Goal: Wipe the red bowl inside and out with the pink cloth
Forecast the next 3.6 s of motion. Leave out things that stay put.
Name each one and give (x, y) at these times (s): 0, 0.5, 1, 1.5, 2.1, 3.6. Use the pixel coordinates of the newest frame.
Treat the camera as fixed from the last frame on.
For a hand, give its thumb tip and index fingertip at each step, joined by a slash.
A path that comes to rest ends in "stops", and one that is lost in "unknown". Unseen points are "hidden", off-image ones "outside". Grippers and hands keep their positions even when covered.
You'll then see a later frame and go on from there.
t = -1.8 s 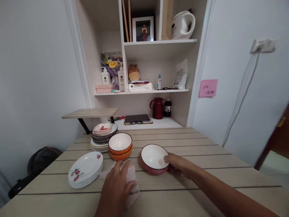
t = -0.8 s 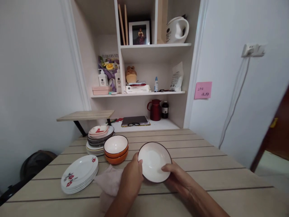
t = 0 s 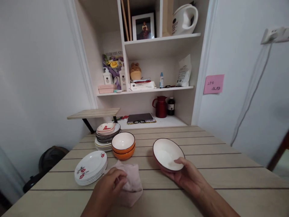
red bowl with white interior: (168, 156) (169, 156) (168, 158) (166, 159) (166, 156) (162, 157)
pink cloth: (130, 183) (130, 183) (127, 179) (124, 185) (159, 186) (137, 173)
left hand: (124, 179)/(127, 180) (123, 173)/(123, 181) (126, 204)/(129, 198) (127, 149)/(123, 158) (167, 160)/(164, 158) (160, 171)/(165, 169)
right hand: (172, 161)/(167, 152) (173, 162)/(169, 152) (172, 163)/(168, 153) (171, 164)/(169, 157) (170, 163)/(169, 159) (167, 157)/(167, 151)

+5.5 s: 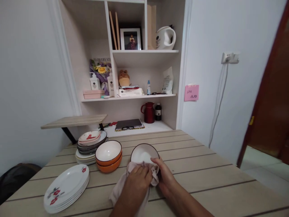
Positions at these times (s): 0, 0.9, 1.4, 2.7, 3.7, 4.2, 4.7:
red bowl with white interior: (145, 160) (146, 160) (138, 158) (147, 159) (148, 159) (144, 159) (147, 161)
pink cloth: (131, 181) (135, 181) (127, 184) (131, 183) (135, 179) (131, 183) (127, 187)
right hand: (150, 159)/(151, 158) (151, 157)/(152, 151) (144, 163)/(147, 149) (153, 157)/(154, 151) (155, 156)/(155, 148) (151, 160)/(151, 149) (153, 159)/(154, 149)

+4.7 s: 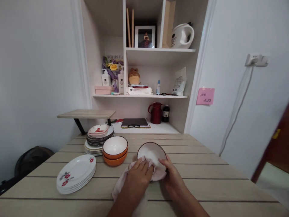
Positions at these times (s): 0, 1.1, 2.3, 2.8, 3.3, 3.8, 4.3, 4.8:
red bowl with white interior: (152, 160) (153, 159) (153, 159) (156, 158) (163, 157) (162, 158) (159, 158) (159, 157)
pink cloth: (130, 181) (131, 178) (131, 176) (143, 175) (141, 184) (139, 191) (139, 193) (156, 164)
left hand: (151, 173)/(154, 167) (159, 189)/(156, 165) (149, 171)/(153, 166) (149, 174)/(159, 174) (141, 168)/(138, 172) (125, 188)/(132, 175) (125, 201)/(137, 188) (147, 169)/(152, 152)
right hand: (159, 158)/(160, 149) (160, 156)/(162, 151) (159, 158)/(157, 147) (162, 156)/(158, 154) (167, 156)/(165, 154) (166, 156)/(167, 155) (163, 157)/(165, 157) (161, 158)/(161, 156)

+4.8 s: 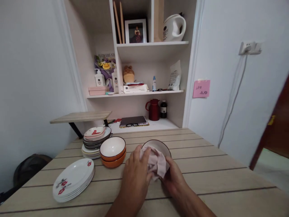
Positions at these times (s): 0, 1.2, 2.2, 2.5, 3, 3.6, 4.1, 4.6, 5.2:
red bowl with white interior: (157, 154) hidden (151, 152) (151, 153) (149, 154) (153, 153) (153, 153) (148, 153) (146, 149)
pink cloth: (154, 163) (145, 161) (152, 157) (152, 160) (150, 161) (154, 161) (154, 161) (148, 158) (151, 158)
left hand: (146, 168)/(150, 151) (150, 169)/(155, 161) (157, 167)/(161, 161) (153, 172)/(158, 163) (153, 168)/(158, 164) (151, 168)/(156, 161) (151, 166)/(158, 158) (150, 164)/(153, 160) (151, 165)/(155, 160)

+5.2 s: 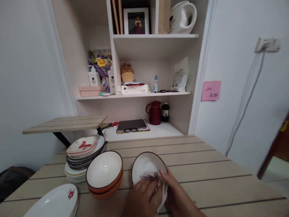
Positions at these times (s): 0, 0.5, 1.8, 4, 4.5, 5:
red bowl with white interior: (150, 171) (155, 173) (152, 174) (154, 178) (152, 177) (147, 178)
pink cloth: (156, 184) (154, 182) (161, 188) (162, 190) (156, 189) (157, 194)
left hand: (157, 196)/(162, 186) (154, 196)/(158, 184) (160, 204)/(165, 191) (163, 200)/(162, 194) (157, 198)/(158, 191) (159, 205)/(163, 190)
right hand: (160, 170)/(156, 166) (163, 168)/(160, 157) (162, 173)/(157, 162) (161, 179)/(158, 172) (161, 174)/(157, 164) (159, 176)/(154, 166)

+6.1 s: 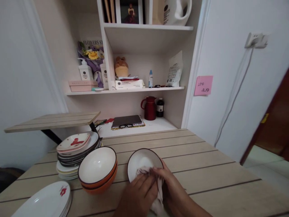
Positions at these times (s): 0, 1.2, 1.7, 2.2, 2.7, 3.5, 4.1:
right hand: (153, 170)/(151, 155) (156, 165)/(153, 152) (153, 170)/(150, 155) (156, 167)/(152, 152) (153, 171)/(150, 154) (149, 174)/(149, 157) (156, 165)/(153, 150)

